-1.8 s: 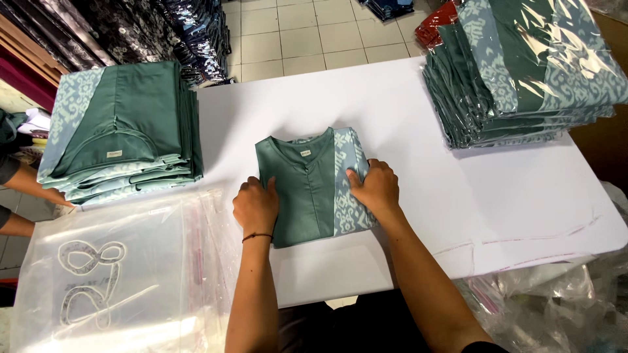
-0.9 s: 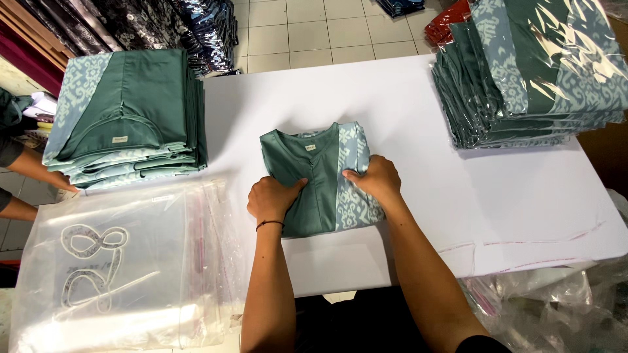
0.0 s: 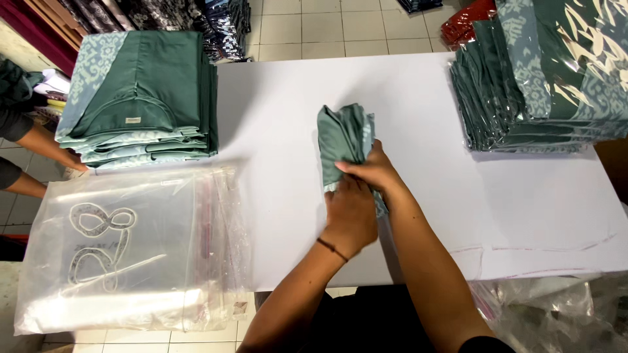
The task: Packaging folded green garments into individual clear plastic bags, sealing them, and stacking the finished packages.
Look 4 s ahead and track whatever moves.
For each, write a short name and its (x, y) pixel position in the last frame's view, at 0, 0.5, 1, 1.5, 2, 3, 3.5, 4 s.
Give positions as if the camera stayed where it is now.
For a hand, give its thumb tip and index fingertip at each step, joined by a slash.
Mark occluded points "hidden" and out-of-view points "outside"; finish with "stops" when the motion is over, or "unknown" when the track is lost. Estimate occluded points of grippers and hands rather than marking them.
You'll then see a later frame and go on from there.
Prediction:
folded green patterned garment: (347, 152) (352, 169) (354, 167) (354, 167) (374, 169) (361, 181) (356, 184) (354, 182)
clear plastic bag: hidden hidden (139, 247) (196, 224) (256, 148) (286, 156) (283, 153) (294, 140)
left hand: (372, 218)/(357, 189) (304, 212)/(288, 191) (228, 232)/(222, 237) (266, 178)/(270, 172) (316, 134)/(322, 103) (331, 163)/(335, 158) (324, 139)/(328, 134) (341, 132)/(347, 129)
right hand: (334, 162)/(369, 144) (348, 170)/(367, 147) (349, 170)/(369, 148) (351, 171)/(372, 148) (370, 167)/(390, 151) (396, 191)/(358, 165) (385, 186)/(350, 171) (374, 184)/(341, 160)

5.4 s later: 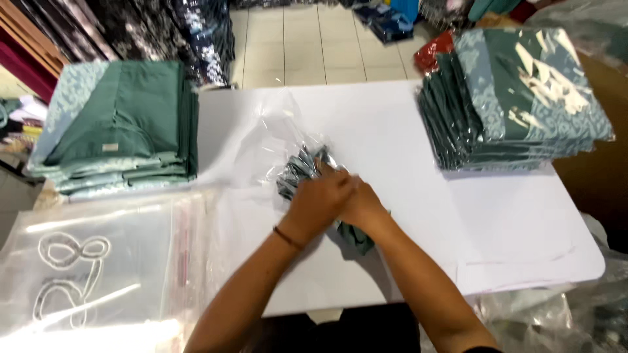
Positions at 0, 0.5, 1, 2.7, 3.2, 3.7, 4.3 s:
folded green patterned garment: (319, 186) (331, 179) (330, 186) (342, 160) (344, 173) (346, 173) (342, 157)
clear plastic bag: (285, 147) (313, 136) (307, 140) (345, 166) (350, 162) (349, 171) (351, 166)
left hand: (343, 187)/(344, 185) (246, 151)/(261, 146) (252, 172)/(293, 162) (386, 248)/(393, 241) (311, 171)/(331, 162) (334, 222)/(341, 199) (392, 220)/(398, 216)
right hand: (332, 199)/(337, 193) (357, 218)/(340, 168) (346, 207)/(337, 156) (367, 179)/(364, 146) (359, 190)/(379, 138) (357, 174)/(379, 134) (353, 178)/(357, 141)

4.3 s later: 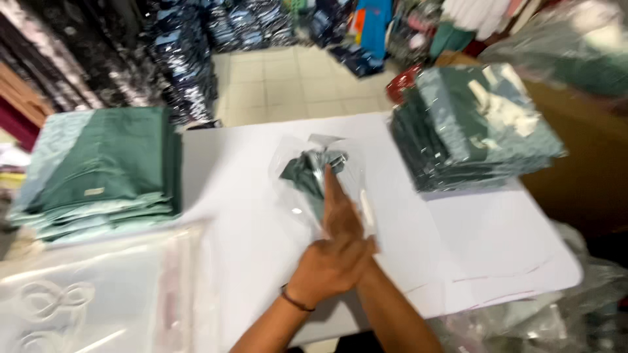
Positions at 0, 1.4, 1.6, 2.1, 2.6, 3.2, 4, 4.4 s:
folded green patterned garment: (314, 186) (296, 185) (299, 191) (298, 198) (307, 205) (305, 214) (317, 214) (319, 212)
clear plastic bag: (322, 194) (303, 196) (306, 207) (310, 212) (315, 214) (316, 220) stops
left hand: (362, 243)/(367, 239) (383, 285)/(368, 242) (353, 250)/(351, 262) (352, 272)/(360, 281) (349, 241)/(356, 220) (366, 256)/(364, 260) (352, 262)/(366, 235) (341, 266)/(352, 252)
right hand: (326, 206)/(327, 170) (319, 186)/(300, 171) (318, 187)/(321, 176) (308, 221)/(316, 177) (323, 242)/(309, 223) (299, 208)/(321, 167) (273, 199)/(267, 195) (262, 215)/(251, 200)

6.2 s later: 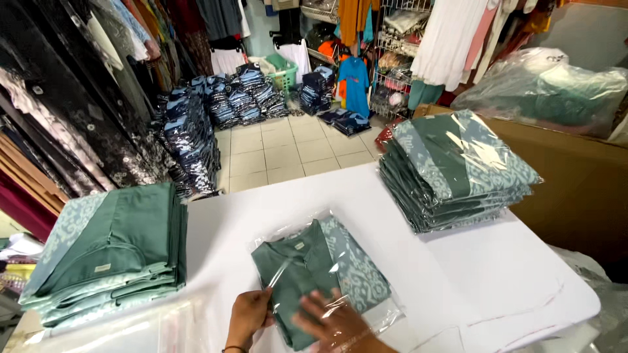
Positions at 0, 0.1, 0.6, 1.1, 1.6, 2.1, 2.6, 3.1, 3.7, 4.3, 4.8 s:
folded green patterned garment: (320, 275) (319, 273) (317, 274) (283, 250) (308, 269) (306, 259) (302, 256) (301, 261) (301, 257) stops
clear plastic bag: (324, 279) (322, 279) (321, 282) (285, 256) (310, 278) (308, 267) (304, 264) (303, 265) (304, 265) stops
left hand: (271, 284)/(267, 305) (269, 284)/(268, 303) (281, 279)/(262, 296) (270, 228)/(256, 236) (264, 273)/(244, 283) (269, 274)/(258, 277) (258, 284)/(250, 287) (284, 337)/(261, 289) (279, 320)/(277, 292) (273, 323)/(280, 296) (272, 328)/(283, 289)
right hand: (351, 278)/(317, 279) (286, 337)/(278, 331) (234, 314)/(235, 298) (329, 254)/(316, 254) (343, 264)/(345, 260) (346, 258)/(358, 244) (343, 261)/(354, 244) (334, 330)/(328, 265) (363, 294)/(345, 267) (360, 291)/(353, 272) (364, 287)/(358, 270)

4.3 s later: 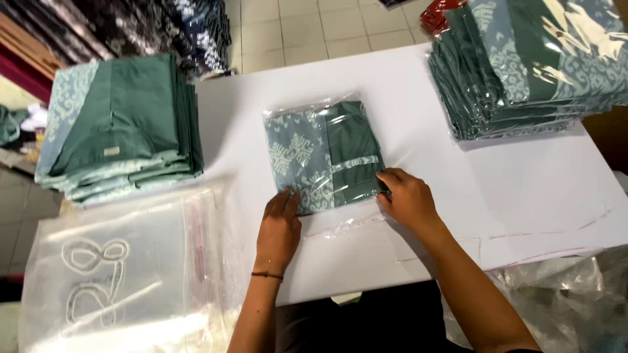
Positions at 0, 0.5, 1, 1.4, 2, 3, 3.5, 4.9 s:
folded green patterned garment: (325, 157) (328, 153) (327, 154) (326, 148) (331, 141) (329, 143) (329, 140) (324, 145)
clear plastic bag: (327, 165) (329, 162) (328, 163) (327, 156) (332, 151) (329, 153) (330, 151) (326, 157)
left hand: (291, 216)/(298, 192) (290, 221)/(302, 187) (283, 218)/(298, 188) (297, 208)/(300, 186) (289, 190)/(292, 174) (304, 193)/(308, 184) (306, 193)/(309, 185) (294, 164)/(278, 153)
right hand: (382, 195)/(378, 176) (387, 192)/(383, 174) (379, 190)/(378, 173) (375, 186)/(374, 173) (393, 178)/(384, 172) (367, 177)/(372, 177) (369, 182)/(375, 182) (347, 157)/(358, 131)

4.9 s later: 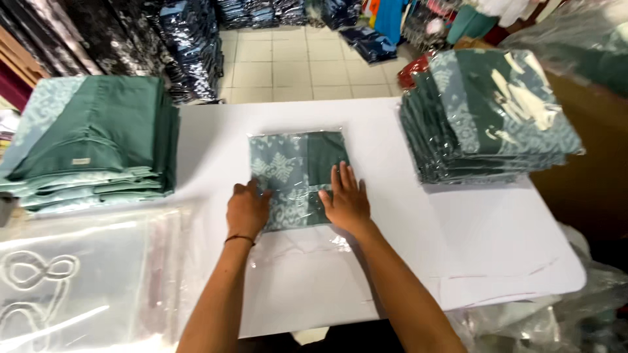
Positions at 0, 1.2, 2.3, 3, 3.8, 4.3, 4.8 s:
thin adhesive liner strip: hidden hidden (303, 261) (316, 260) (302, 260) (462, 256) (467, 232)
left hand: (268, 195)/(254, 184) (269, 209)/(251, 209) (250, 236)/(248, 240) (254, 257)/(255, 257) (250, 254)/(255, 251) (244, 256)/(248, 252) (262, 257)/(261, 251)
right hand: (320, 192)/(333, 169) (336, 186)/(342, 169) (277, 203)/(282, 171) (259, 267)/(259, 270) (341, 266)/(346, 271) (510, 260)/(513, 256) (377, 241)/(366, 240)

